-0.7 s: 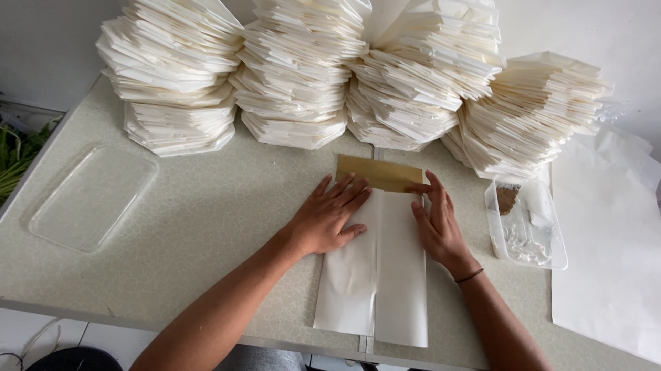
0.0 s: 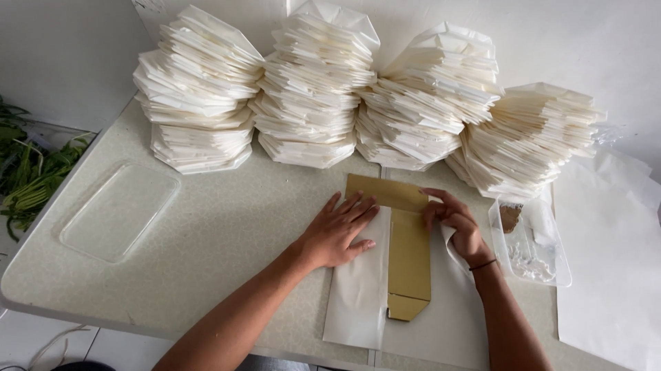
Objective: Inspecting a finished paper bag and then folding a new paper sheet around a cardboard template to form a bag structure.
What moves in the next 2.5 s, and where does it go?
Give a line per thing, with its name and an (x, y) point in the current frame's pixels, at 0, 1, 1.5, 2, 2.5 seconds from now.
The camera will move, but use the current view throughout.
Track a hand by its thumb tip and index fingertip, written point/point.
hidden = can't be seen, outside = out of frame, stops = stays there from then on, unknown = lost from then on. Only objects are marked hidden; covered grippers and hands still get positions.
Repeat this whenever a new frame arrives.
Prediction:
right hand: (447, 223)/(423, 190) (455, 230)/(437, 198) (416, 213)/(417, 195) (400, 213)/(402, 197) (398, 213)/(400, 198)

